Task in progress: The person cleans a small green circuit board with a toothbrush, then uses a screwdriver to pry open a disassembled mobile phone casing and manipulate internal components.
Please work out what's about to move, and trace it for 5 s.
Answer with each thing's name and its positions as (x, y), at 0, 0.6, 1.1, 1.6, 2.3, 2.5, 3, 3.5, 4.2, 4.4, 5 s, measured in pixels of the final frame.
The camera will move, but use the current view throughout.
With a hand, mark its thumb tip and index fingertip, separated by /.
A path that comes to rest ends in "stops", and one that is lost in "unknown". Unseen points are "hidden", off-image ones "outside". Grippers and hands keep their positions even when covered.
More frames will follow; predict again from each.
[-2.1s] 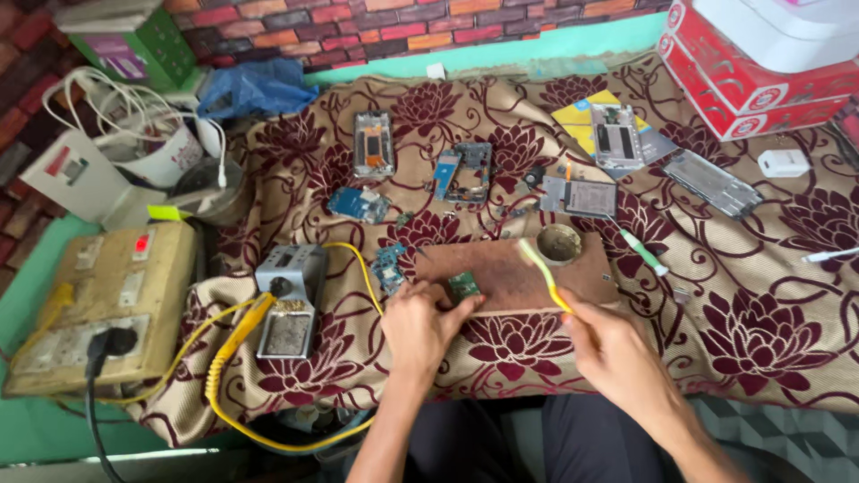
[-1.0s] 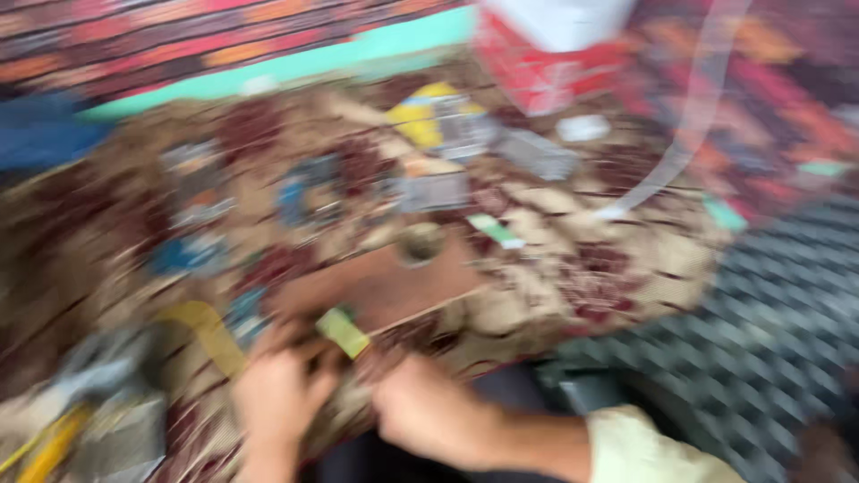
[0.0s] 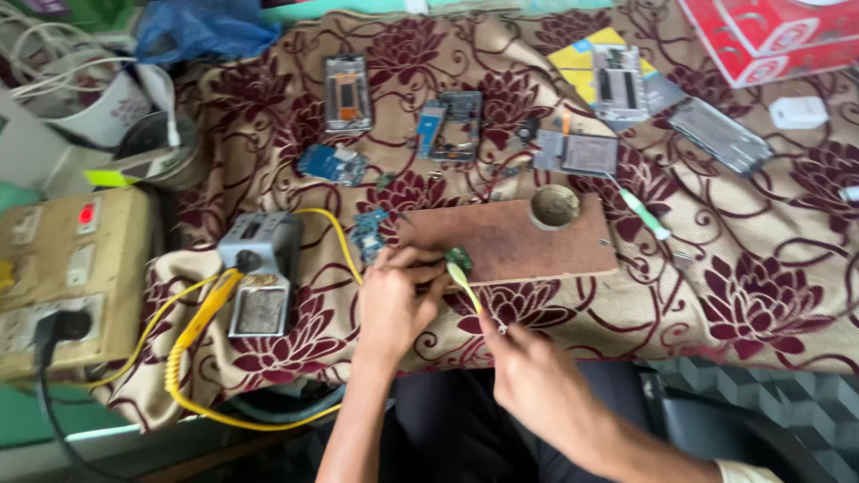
yellow toothbrush: (476, 303) (558, 280) (586, 301) (579, 300) hidden hidden hidden (526, 278) (449, 281) (452, 296) (461, 312)
small green circuit board: (458, 260) (461, 276) (381, 228) (377, 233) (371, 239) stops
phone casing with orange flex cable: (348, 93) (348, 93) (348, 93) (348, 93) (360, 83) (443, 222) (465, 244) (459, 251) (467, 244) stops
left hand: (442, 278)/(444, 266) (446, 291)/(448, 284) (361, 243)/(368, 223) (379, 235)/(385, 200) (339, 129)/(348, 129) (408, 231)/(407, 223) (462, 290)/(426, 228) (458, 292)/(389, 218) (451, 294)/(366, 231) (451, 299)/(374, 235) (453, 304)/(387, 237)
right hand: (513, 341)/(496, 298) (579, 313)/(573, 288) (598, 317)/(578, 308) (595, 321)/(574, 312) (712, 371)/(685, 367) (741, 413)/(715, 405) (735, 383)/(709, 367) (540, 310)/(534, 276) (477, 320)/(461, 293) (476, 333)/(467, 321) (486, 354)/(474, 324)

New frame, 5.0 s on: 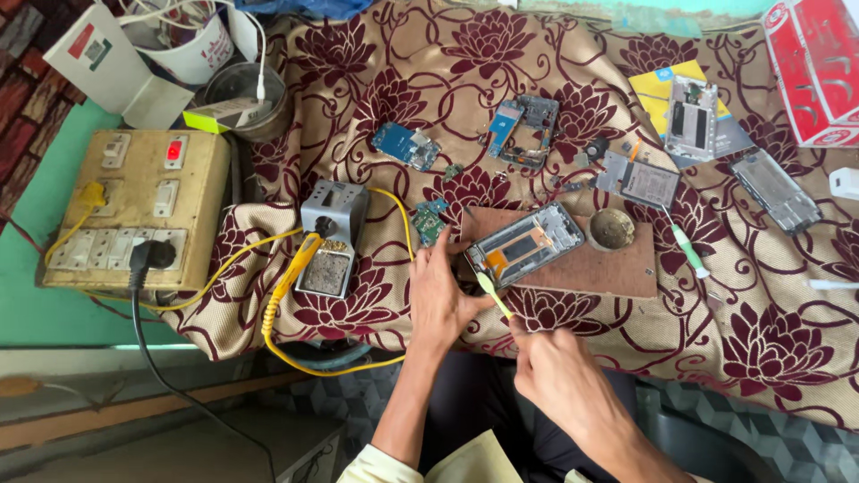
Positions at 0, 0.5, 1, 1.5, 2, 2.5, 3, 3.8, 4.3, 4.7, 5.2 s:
yellow toothbrush: (505, 310) (512, 308) (524, 315) (516, 315) (717, 227) (738, 230) stops
phone casing with orange flex cable: (525, 247) (521, 248) (522, 249) (520, 248) (503, 248) (505, 239) (498, 237) (498, 233) (500, 241) stops
green and white screwdriver: (685, 244) (685, 244) (685, 244) (685, 244) (685, 244) (677, 264) (514, 309) (514, 304) (518, 255) (482, 235) (462, 232)
left hand: (496, 301)/(445, 227) (491, 302)/(445, 231) (499, 304)/(444, 228) (493, 299)/(441, 228) (512, 309)/(456, 242) (503, 302)/(463, 243) (495, 302)/(460, 240) (497, 298)/(464, 242) (491, 299)/(452, 231) (502, 301)/(445, 226) (495, 296)/(444, 225)
right hand: (522, 353)/(514, 323) (532, 357)/(521, 333) (549, 360)/(540, 342) (544, 345)/(537, 336) (707, 257)/(718, 242) (689, 295)/(692, 266) (506, 306)/(506, 289) (509, 302)/(508, 289) (504, 264)/(505, 261) (474, 243)/(479, 216) (458, 244)/(456, 220)

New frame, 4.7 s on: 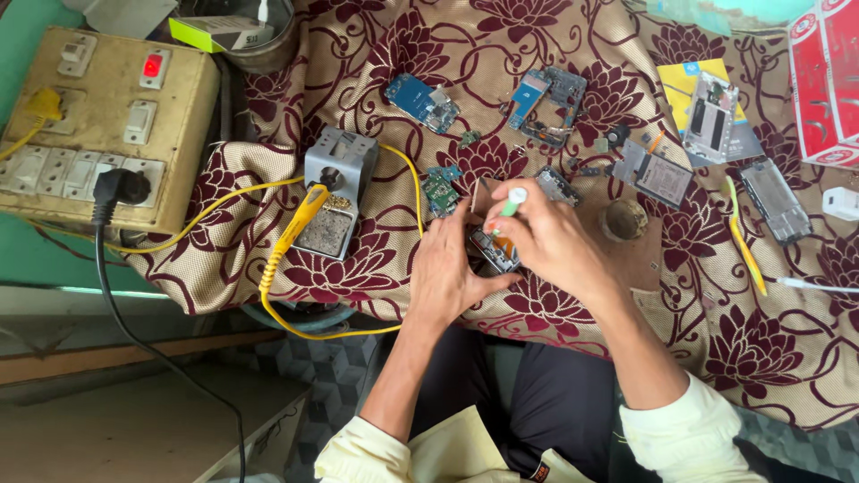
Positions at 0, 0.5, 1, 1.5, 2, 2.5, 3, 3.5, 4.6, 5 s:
green and white screwdriver: (507, 212) (485, 206) (478, 204) (493, 209) (472, 209) (516, 222) (555, 235) (594, 278) (579, 296) (577, 274)
left hand: (515, 283)/(464, 196) (506, 277)/(463, 195) (503, 275)/(462, 197) (504, 275)/(462, 195) (505, 275)/(462, 203) (513, 272)/(461, 219) (509, 279)/(472, 203) (511, 285)/(512, 254) (539, 296)/(527, 222) (535, 295)/(524, 223)
right hand: (500, 220)/(508, 190) (481, 218)/(482, 191) (492, 225)/(480, 194) (488, 214)/(489, 195) (475, 223)/(464, 192) (455, 219)/(448, 179) (547, 221)/(553, 204) (596, 266)/(608, 262) (565, 293)/(563, 274) (572, 276)/(565, 265)

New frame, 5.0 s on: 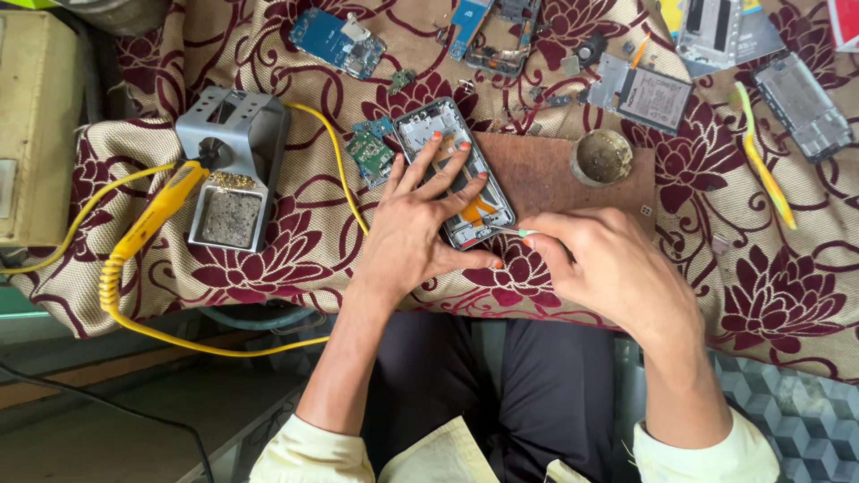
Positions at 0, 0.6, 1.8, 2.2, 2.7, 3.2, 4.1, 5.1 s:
green and white screwdriver: (540, 239) (550, 252) (547, 235) (524, 245) (548, 249) (521, 232) (532, 248) (520, 229)
left hand: (497, 269)/(478, 181) (501, 266)/(479, 181) (467, 214)/(477, 181) (470, 213)/(480, 180) (470, 211)/(478, 180) (468, 212)/(476, 183) stops
right hand: (537, 241)/(529, 228) (541, 249)/(533, 232) (532, 239)/(522, 222) (511, 241)/(521, 237) (533, 253)/(529, 233) (532, 251)/(528, 236) (527, 260)/(518, 233) (536, 239)/(533, 223)

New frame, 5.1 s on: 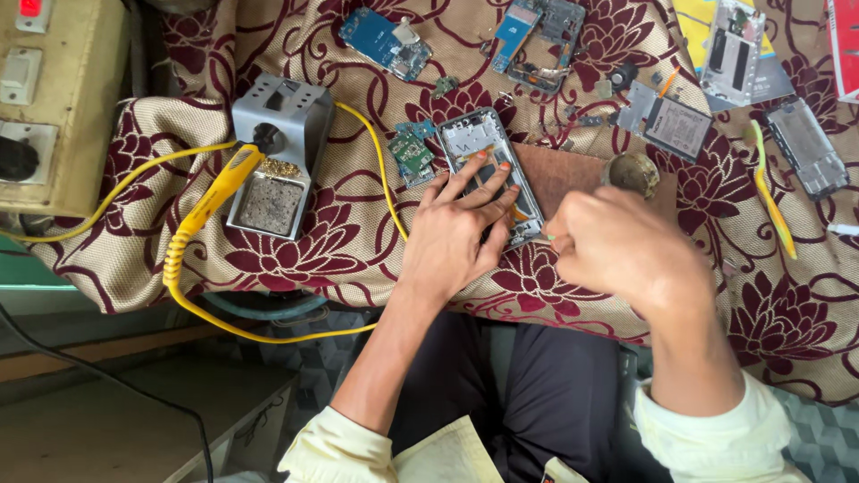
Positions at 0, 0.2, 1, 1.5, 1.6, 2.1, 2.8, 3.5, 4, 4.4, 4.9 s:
green and white screwdriver: (554, 240) (565, 246) (575, 254) (546, 267) (538, 256) (567, 259) (568, 256) (565, 260) (558, 257) (564, 256) (570, 255)
left hand: (500, 224)/(511, 193) (503, 218)/(512, 190) (502, 222)/(510, 192) (502, 220)/(509, 191) (502, 222)/(509, 190) (515, 228)/(513, 194) (510, 225)/(513, 195) (509, 225)/(512, 195) (512, 223)/(516, 195) (511, 221)/(515, 192) (510, 238)/(501, 206)
right hand: (570, 251)/(566, 236) (567, 262)/(557, 242) (579, 269)/(564, 251) (543, 276)/(539, 242) (537, 272)/(537, 250) (567, 267)/(559, 250) (572, 260)/(561, 250) (569, 267)/(563, 248) (558, 272)/(567, 261) (558, 260)/(572, 256) (570, 261)/(573, 258)

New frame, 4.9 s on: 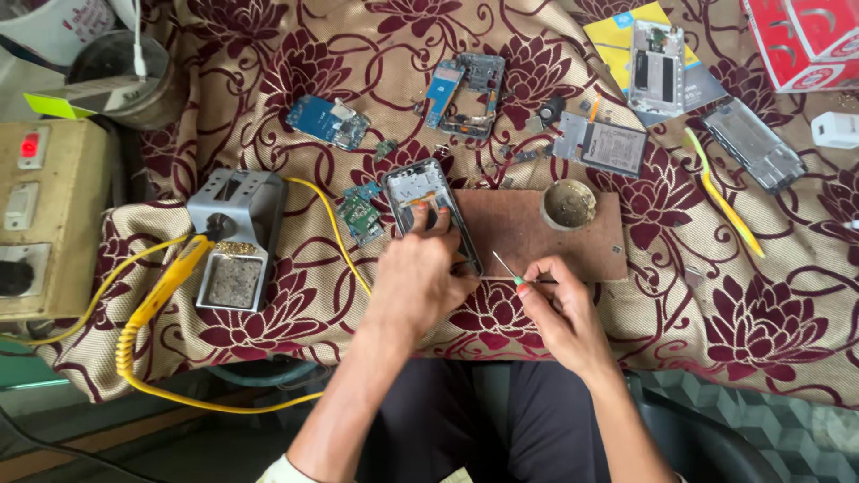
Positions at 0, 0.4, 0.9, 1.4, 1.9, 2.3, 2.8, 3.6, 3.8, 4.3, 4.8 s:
phone casing with orange flex cable: (434, 223) (429, 219) (429, 229) (467, 229) (455, 227) (457, 226) (453, 230) (454, 230) (451, 229) stops
green and white screwdriver: (523, 286) (531, 284) (547, 276) (558, 266) (548, 288) (549, 283) (538, 285) (537, 277) (539, 278) (540, 287) (542, 290)
left hand: (460, 279)/(448, 250) (418, 264)/(444, 226) (467, 255)/(442, 229) (492, 297)/(473, 201) (484, 251)/(482, 202) (488, 252)/(485, 204) (488, 253)/(478, 203) (492, 249)/(480, 203) (485, 248)/(490, 211) (508, 266)/(515, 239) (474, 251)/(494, 240)
right hand: (524, 291)/(528, 288) (527, 289)/(532, 283) (559, 289)/(546, 269) (568, 274)/(557, 255) (543, 278)/(543, 265) (544, 273)/(544, 262) (533, 288)/(535, 279) (547, 290)/(541, 270) (554, 288)/(536, 271) (555, 292)/(534, 278) (558, 293)/(536, 280)

